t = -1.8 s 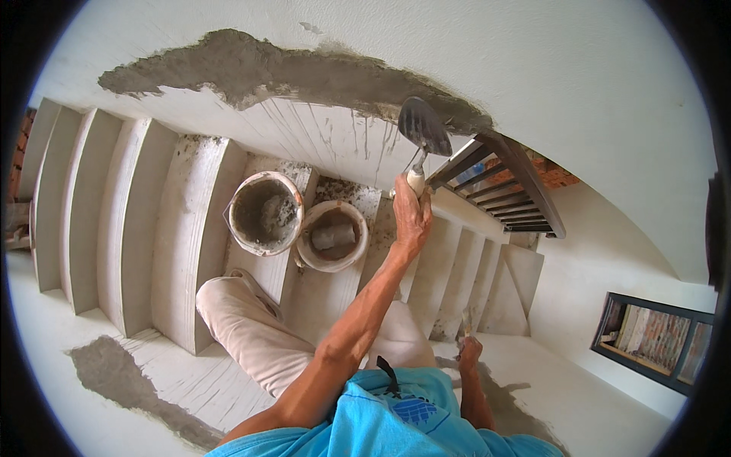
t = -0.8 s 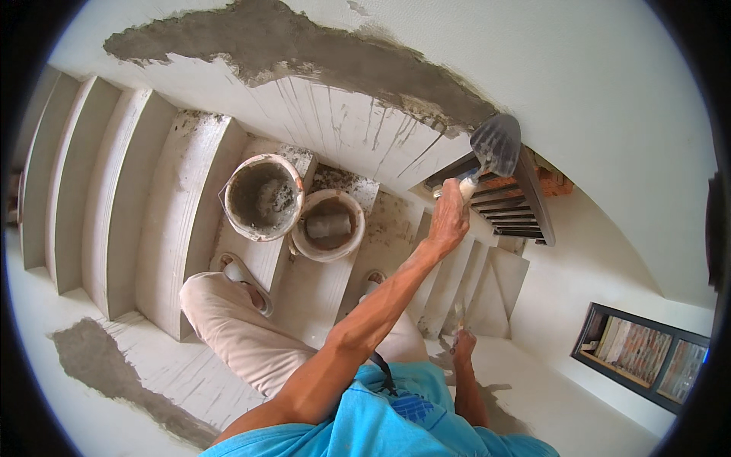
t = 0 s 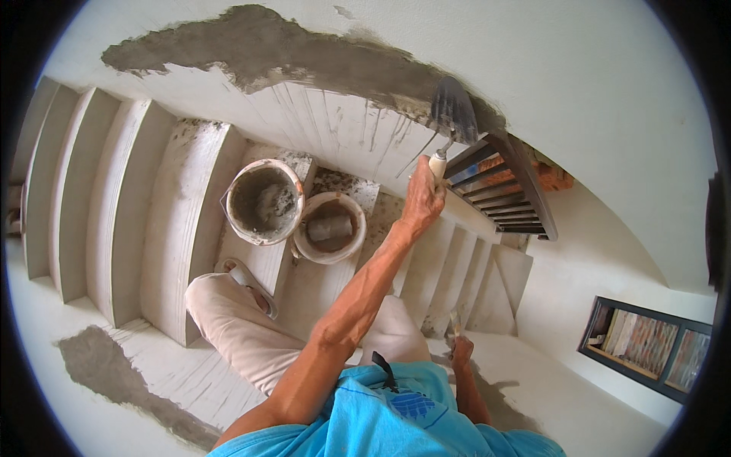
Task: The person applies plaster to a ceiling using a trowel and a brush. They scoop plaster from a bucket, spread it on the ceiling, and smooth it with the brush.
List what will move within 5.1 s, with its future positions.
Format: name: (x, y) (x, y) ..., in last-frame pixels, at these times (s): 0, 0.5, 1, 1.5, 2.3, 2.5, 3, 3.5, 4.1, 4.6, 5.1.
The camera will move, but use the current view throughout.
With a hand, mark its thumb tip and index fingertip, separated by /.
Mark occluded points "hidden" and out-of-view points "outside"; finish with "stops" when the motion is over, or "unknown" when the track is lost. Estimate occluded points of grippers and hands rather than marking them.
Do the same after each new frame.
metal trowel with wooden handle: (451, 128) (496, 176) (448, 126) (429, 146) (430, 133) (434, 119) (416, 114) (426, 118) (430, 117) (427, 117) (431, 122)
left hand: (441, 184)/(432, 168) (453, 212)/(452, 195) (430, 179)/(426, 166) (409, 189)/(406, 181) (425, 182)/(416, 173) (430, 172)/(422, 162) (420, 171)/(410, 161) (418, 173)/(412, 163) (416, 174)/(412, 167) (418, 178)/(413, 167) (423, 181)/(417, 171)

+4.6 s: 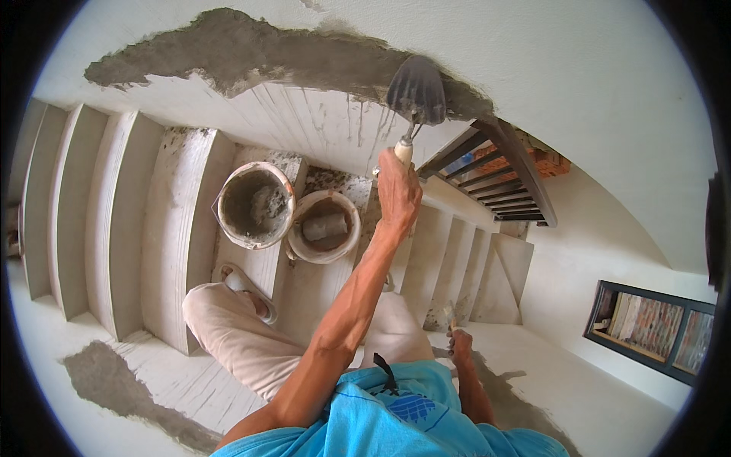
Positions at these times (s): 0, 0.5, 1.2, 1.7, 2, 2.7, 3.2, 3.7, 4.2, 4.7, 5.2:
metal trowel with wooden handle: (415, 107) (419, 112) (454, 142) (449, 127) (444, 125) (408, 127) (407, 107) (374, 91) (386, 112) (418, 131) (423, 124)
left hand: (409, 170)/(403, 160) (414, 173)/(407, 163) (423, 187)/(419, 175) (426, 178)/(421, 165) (424, 176)/(419, 164) (406, 177)/(392, 169) (410, 161)/(399, 153) (390, 149)/(377, 143) (391, 170)/(379, 162) (394, 177)/(386, 164) (392, 168)/(385, 160)

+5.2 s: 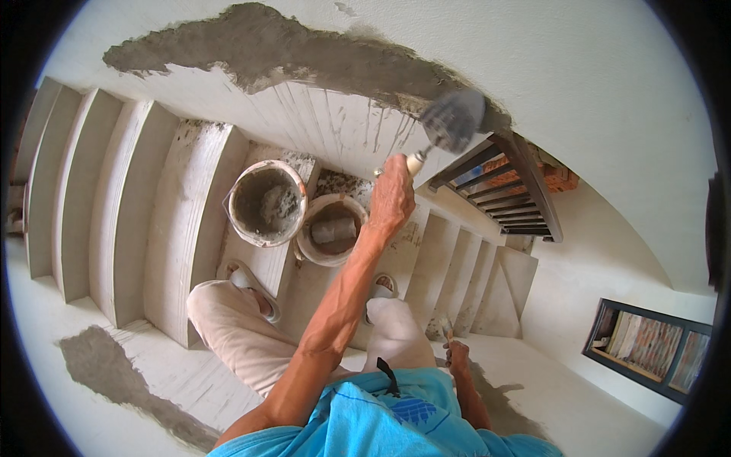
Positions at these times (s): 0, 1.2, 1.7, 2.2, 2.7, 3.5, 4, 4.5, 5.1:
metal trowel with wooden handle: (441, 135) (410, 109) (389, 107) (431, 140) (432, 124) (462, 165) (419, 114) (419, 123) (436, 131)
left hand: (408, 176)/(401, 167) (401, 169)/(389, 160) (392, 167)/(379, 158) (406, 188)/(400, 174) (413, 177)/(405, 165) (413, 194)/(414, 182) (413, 172)/(405, 162) (419, 180)/(409, 171) (426, 189)/(419, 175)

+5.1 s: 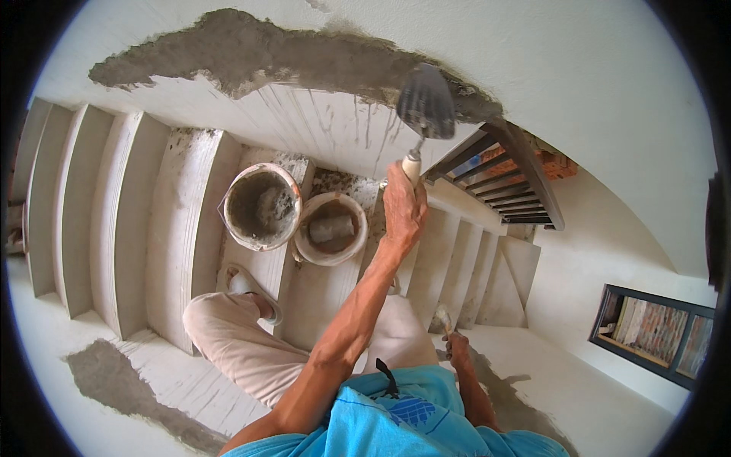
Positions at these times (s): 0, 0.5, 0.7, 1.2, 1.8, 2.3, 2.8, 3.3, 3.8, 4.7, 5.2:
metal trowel with wooden handle: (424, 123) (459, 160) (438, 133) (420, 117) (424, 131) (425, 141) (447, 154) (458, 158) (416, 111) (422, 172) (223, 170)
paintbrush with wooden handle: (445, 321) (443, 324) (443, 320) (445, 322) (445, 318) (442, 324) (441, 325) (441, 322) (442, 322) (450, 313) (390, 251)
left hand: (418, 184)/(409, 170) (423, 203)/(422, 188) (412, 185)/(407, 170) (415, 173)/(405, 160) (417, 188)/(409, 175) (419, 197)/(410, 183) (423, 198)/(415, 185) (421, 194)/(417, 181) (413, 169)/(402, 156) (390, 212)/(388, 199) (237, 211)/(228, 213)
right hand: (450, 335)/(445, 340) (448, 333)/(443, 340) (448, 332)/(443, 338) (450, 333)/(444, 342) (449, 329)/(445, 335) (447, 335)/(441, 341) (447, 334)/(443, 340) (447, 334)/(442, 340) (448, 334)/(443, 340) (453, 325)/(451, 329) (406, 264)/(408, 267)

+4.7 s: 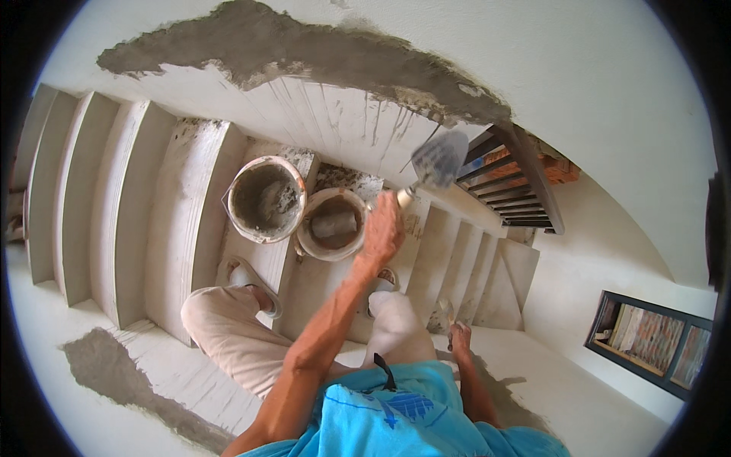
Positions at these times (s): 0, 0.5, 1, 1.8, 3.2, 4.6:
metal trowel with wooden handle: (429, 171) (233, 160) (188, 184) (180, 193) (203, 168) (204, 169)
paintbrush with wooden handle: (449, 313) (393, 248) (350, 244) (334, 244) (494, 127) (482, 105)
left hand: (396, 210)/(395, 197) (246, 201)/(236, 203) (206, 217)/(200, 223) (191, 226)/(187, 228) (208, 206)/(201, 211) (208, 209)/(201, 209)
right hand: (452, 325)/(449, 329) (409, 261)/(411, 265) (363, 246)/(363, 246) (351, 251)/(350, 247) (507, 173)/(511, 140) (510, 160)/(498, 124)

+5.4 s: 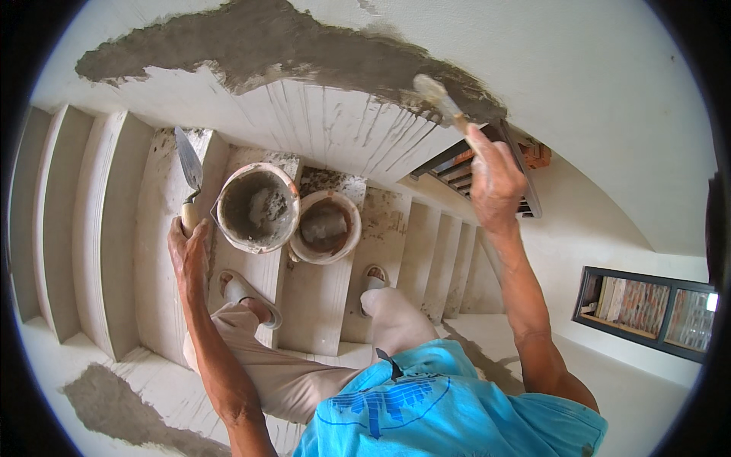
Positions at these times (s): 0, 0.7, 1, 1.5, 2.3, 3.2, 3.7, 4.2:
paintbrush with wooden handle: (449, 111) (457, 106) (502, 137) (491, 128) (482, 121) (462, 106) (467, 104) (454, 121)
right hand: (483, 157)/(476, 124) (484, 154)/(483, 123) (514, 183)/(518, 153) (498, 169)/(502, 139) (503, 165)/(502, 135) (486, 153)/(482, 120) (492, 153)/(492, 121) (477, 163)/(473, 134)

